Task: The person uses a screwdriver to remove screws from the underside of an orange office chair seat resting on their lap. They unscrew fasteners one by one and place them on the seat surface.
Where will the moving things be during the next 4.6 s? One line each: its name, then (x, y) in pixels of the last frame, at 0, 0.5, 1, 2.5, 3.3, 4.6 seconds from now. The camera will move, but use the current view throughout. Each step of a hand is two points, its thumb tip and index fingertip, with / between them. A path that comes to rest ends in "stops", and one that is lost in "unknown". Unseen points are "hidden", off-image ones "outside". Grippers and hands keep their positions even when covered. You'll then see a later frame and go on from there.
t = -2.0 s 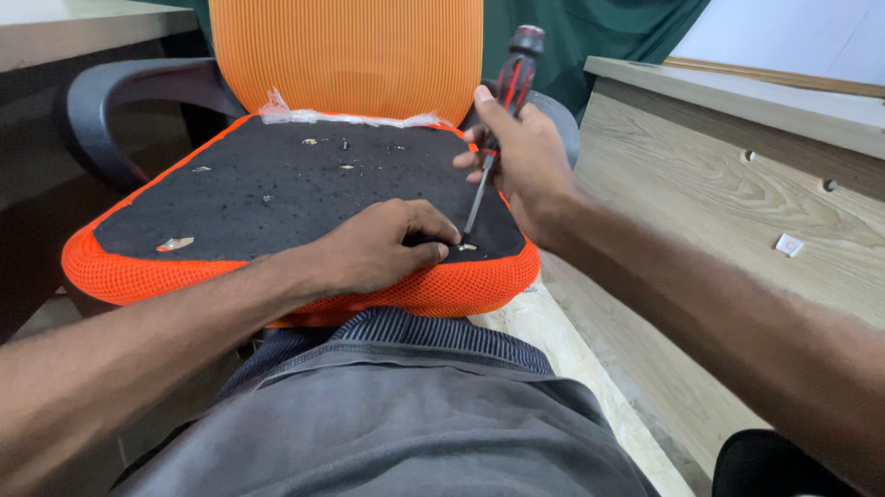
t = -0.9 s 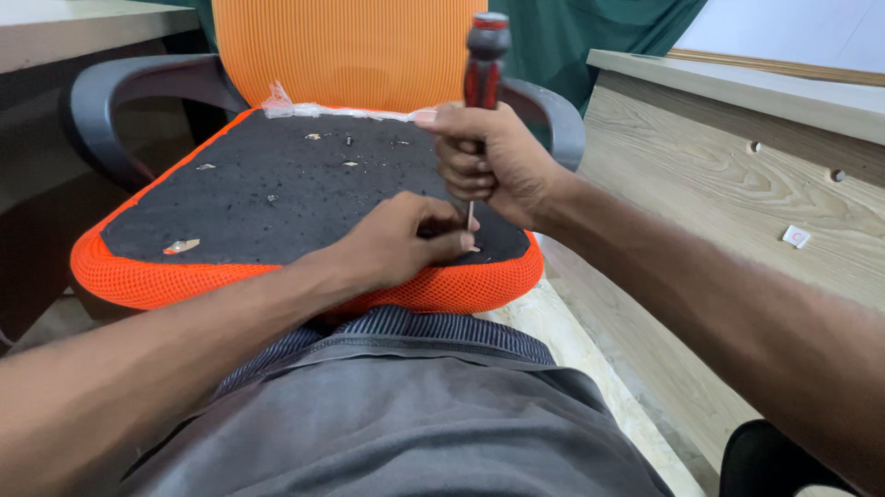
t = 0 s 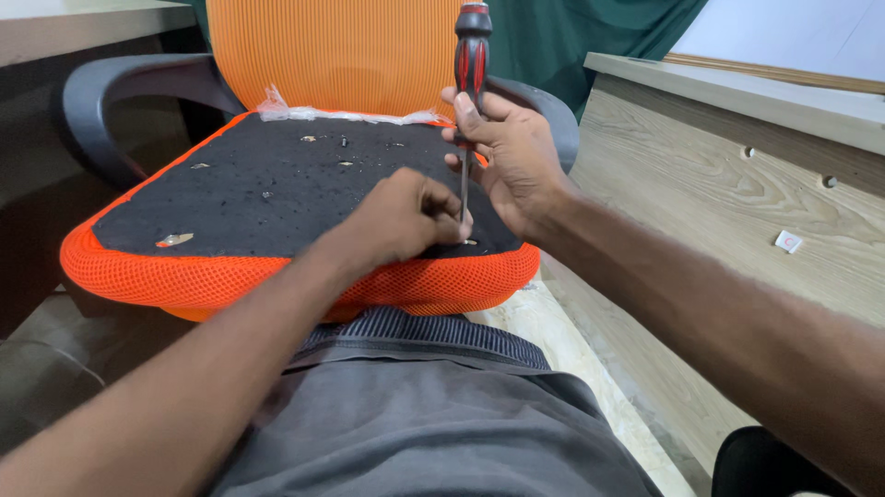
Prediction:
red and black screwdriver: (467, 121) (490, 125) (484, 125) (465, 128) (473, 111) (500, 93)
orange seat cushion with black underside: (306, 200) (306, 200) (306, 200) (306, 200) (294, 198) (317, 186)
left hand: (465, 231)/(465, 227) (466, 212)/(472, 224) (461, 217)/(464, 225) (454, 225)/(456, 230) (459, 290)/(456, 216) (492, 242)/(472, 196)
right hand: (459, 97)/(443, 99) (485, 125)/(480, 114) (479, 122)/(468, 115) (475, 122)/(455, 114) (465, 110)/(452, 101) (491, 97)/(481, 86)

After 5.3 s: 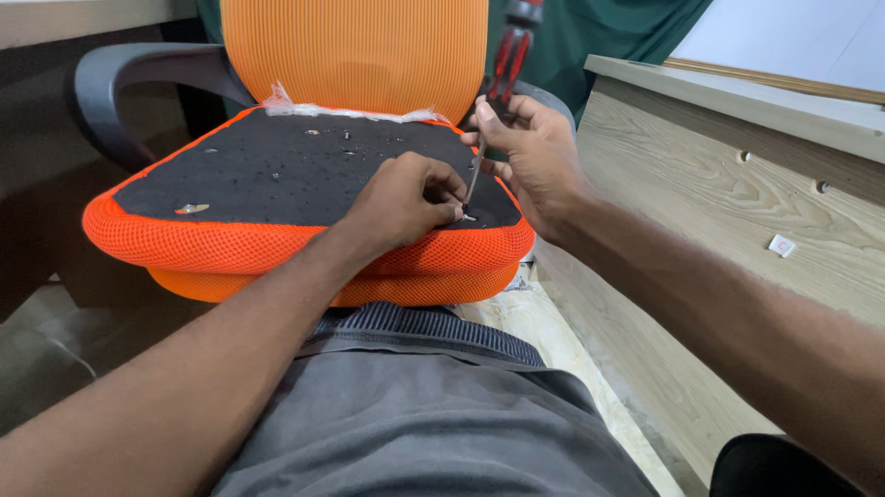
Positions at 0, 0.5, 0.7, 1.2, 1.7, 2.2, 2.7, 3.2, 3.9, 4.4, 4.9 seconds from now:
red and black screwdriver: (496, 99) (486, 102) (482, 101) (509, 105) (515, 104) (510, 104) (501, 103) (506, 103) stops
right hand: (482, 106)/(474, 110) (482, 109)/(473, 112) (483, 108)/(472, 108) (481, 113)/(481, 112) (496, 106)/(496, 108) (494, 109)/(492, 95) (497, 103)/(490, 90) (494, 112)/(494, 98) (497, 112)/(492, 97) (502, 111)/(506, 97) (503, 111)/(500, 93)

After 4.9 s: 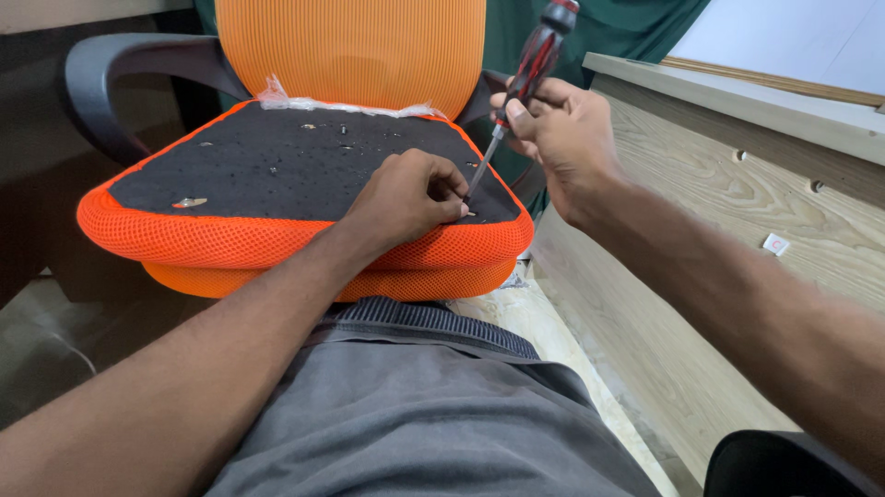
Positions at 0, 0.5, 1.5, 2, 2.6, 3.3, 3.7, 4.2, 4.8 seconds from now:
red and black screwdriver: (514, 99) (510, 97) (516, 91) (587, 66) (538, 230) (551, 233) (552, 224) (584, 160) (594, 168)
orange seat cushion with black underside: (311, 177) (311, 177) (311, 177) (312, 173) (311, 175) (319, 177) (319, 178) (337, 182) (337, 182)
left hand: (460, 210)/(461, 195) (471, 216)/(457, 196) (475, 209)/(456, 198) (188, 177)/(174, 170) (156, 172)/(157, 186) (139, 213)/(123, 222) (145, 202)/(132, 210) (135, 118)/(36, 97) (120, 136)/(64, 125)
right hand: (506, 104)/(503, 86) (507, 95)/(500, 86) (504, 91)/(498, 83) (568, 18)/(577, 33) (507, 177)/(496, 210) (511, 199)/(519, 217) (512, 189)/(519, 206) (557, 122)/(557, 136) (574, 131)/(574, 153)

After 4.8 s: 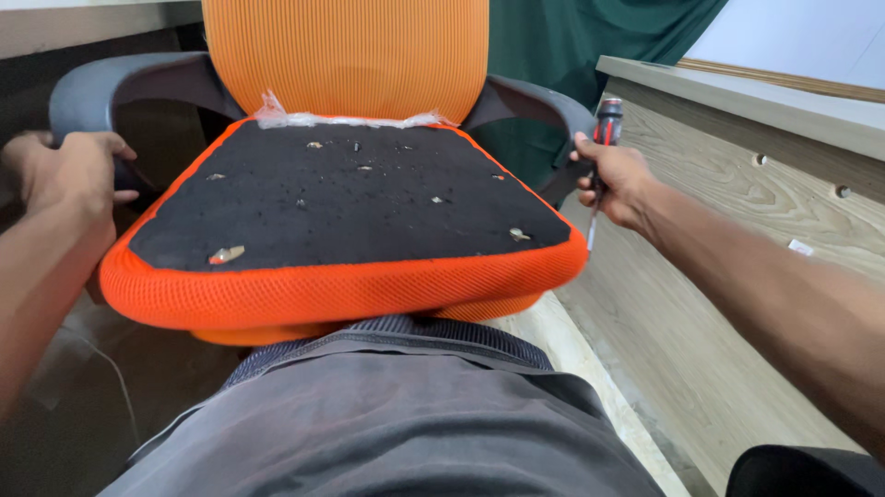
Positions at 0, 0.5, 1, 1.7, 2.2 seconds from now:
red and black screwdriver: (600, 173) (601, 172) (552, 138) (555, 130) (594, 141)
left hand: (115, 158)/(57, 149) (148, 153)/(63, 128) (467, 228)/(468, 215) (506, 257)/(489, 236) (504, 253)/(501, 243)
right hand: (578, 136)/(579, 158) (576, 136)/(575, 162) (516, 93)/(525, 123) (531, 177)/(528, 178) (547, 189)/(555, 182)

